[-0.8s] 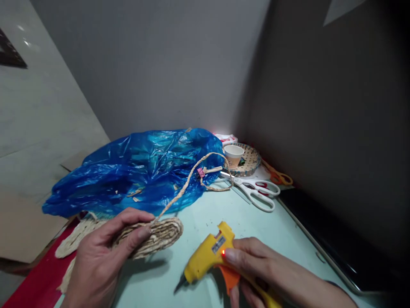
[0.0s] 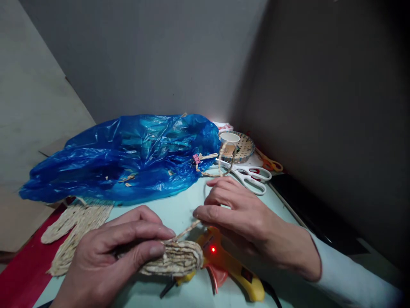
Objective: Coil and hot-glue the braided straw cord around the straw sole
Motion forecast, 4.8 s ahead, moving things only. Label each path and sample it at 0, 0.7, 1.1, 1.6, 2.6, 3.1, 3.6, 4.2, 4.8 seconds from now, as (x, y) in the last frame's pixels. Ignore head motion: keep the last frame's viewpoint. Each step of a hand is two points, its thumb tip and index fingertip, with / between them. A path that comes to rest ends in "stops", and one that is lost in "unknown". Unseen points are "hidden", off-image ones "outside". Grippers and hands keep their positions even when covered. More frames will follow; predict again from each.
coiled oval straw sole: (170, 258) (171, 248) (170, 247) (174, 249) (168, 242) (162, 234) (165, 230) (179, 218) (183, 248)
braided straw cord: (197, 222) (249, 184) (249, 184) (242, 187) (244, 185) (243, 188) (245, 193) (249, 190) (245, 188)
left hand: (167, 237)/(173, 240) (167, 232)/(173, 230) (165, 230)/(170, 228) (172, 233)/(176, 232) (163, 226)/(169, 227) (156, 220)/(155, 216) (159, 216)/(159, 215) (175, 212)/(170, 195) (185, 221)/(180, 201)
right hand: (209, 217)/(196, 223) (211, 231)/(208, 239) (208, 231)/(208, 238) (202, 243)/(185, 236) (209, 234)/(194, 229) (205, 230)/(191, 224) (203, 228)/(189, 221) (203, 207)/(192, 194) (202, 225)/(185, 219)

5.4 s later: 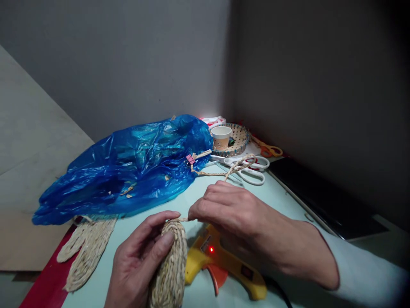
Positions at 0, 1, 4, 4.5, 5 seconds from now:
yellow hot glue gun: (210, 255) (210, 255) hidden (219, 201) (219, 201)
coiled oval straw sole: (170, 264) (171, 274) (146, 250) stops
braided straw cord: (229, 173) (222, 165) (192, 166) stops
left hand: (170, 229)/(173, 216) (180, 238)/(179, 232) (153, 220)/(148, 212) stops

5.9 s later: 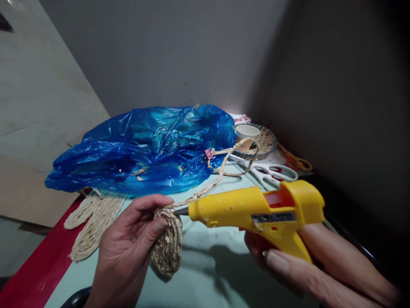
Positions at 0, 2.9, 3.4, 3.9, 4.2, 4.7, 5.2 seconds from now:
yellow hot glue gun: (261, 213) hidden (261, 219) (260, 222) (260, 222) (260, 224) (257, 230)
left hand: (169, 211)/(165, 201) (165, 209)/(157, 195) (165, 206)/(157, 192) (167, 203)/(157, 189) (166, 206)/(156, 190) (168, 205)/(158, 192) (167, 201)/(155, 189)

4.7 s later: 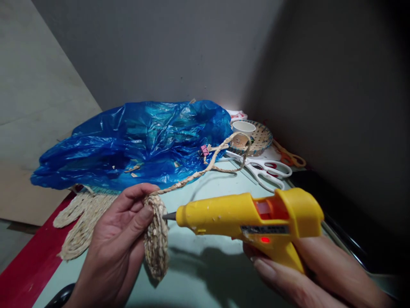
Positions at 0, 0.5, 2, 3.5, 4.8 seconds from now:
yellow hot glue gun: (254, 220) (251, 225) (229, 215) (193, 284) (193, 284)
coiled oval straw sole: (156, 237) (153, 236) (140, 232) (156, 259) (166, 255)
braided straw cord: (215, 157) (215, 157) hidden (269, 200) (268, 219)
left hand: (160, 202)/(151, 188) (159, 198)/(148, 186) (143, 194)/(137, 181) (162, 214)/(157, 200) (174, 213)/(167, 201)
right hand: (247, 255)/(248, 254) (243, 260)/(246, 260) (236, 234)/(230, 244) (206, 245)/(202, 257) (195, 249)/(188, 261)

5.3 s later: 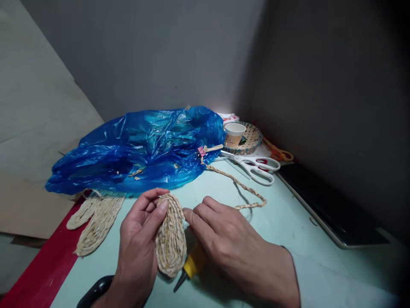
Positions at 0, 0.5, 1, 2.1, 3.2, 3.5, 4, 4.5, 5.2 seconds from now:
coiled oval straw sole: (170, 235) (170, 230) (187, 226) (189, 224) (176, 221) (173, 215) (157, 198) (170, 210) (186, 203)
braided straw cord: (255, 204) (251, 207) (200, 203) (220, 174) (232, 170) (228, 156) (227, 155) (219, 151) (219, 151)
left hand: (174, 197)/(166, 193) (167, 192)/(160, 190) (171, 196)/(172, 188) (180, 203)/(181, 200) (173, 199)/(171, 196) (172, 195)/(168, 194) (155, 191)/(146, 185) (163, 188)/(162, 186) (175, 196)/(175, 189)
right hand: (196, 231)/(186, 227) (198, 234)/(187, 225) (216, 204)/(202, 209) (199, 222)/(197, 225) (238, 152)/(235, 150) (229, 166)/(227, 165) (238, 163)/(239, 161) (231, 245)/(242, 237) (206, 191)/(201, 190)

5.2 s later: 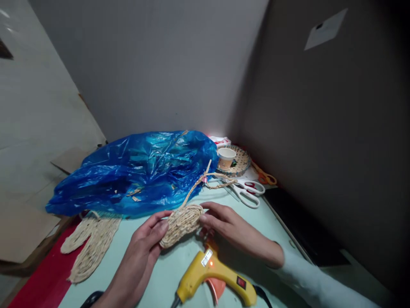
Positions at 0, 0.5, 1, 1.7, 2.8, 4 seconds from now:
coiled oval straw sole: (181, 225) (182, 231) stops
braided straw cord: (208, 175) (208, 175) (208, 175) (211, 180) (218, 192) (230, 197)
small pink binder clip: (204, 179) (204, 179) (204, 179) (204, 179) (204, 169) (202, 165)
left hand: (172, 220)/(172, 212) (159, 215)/(155, 212) (175, 181)/(169, 191) (200, 172)/(197, 168) (206, 163)/(205, 157) (205, 171)/(203, 163)
right hand: (200, 215)/(195, 213) (194, 207)/(193, 201) (220, 162)/(220, 157) (202, 169)/(203, 164) unknown

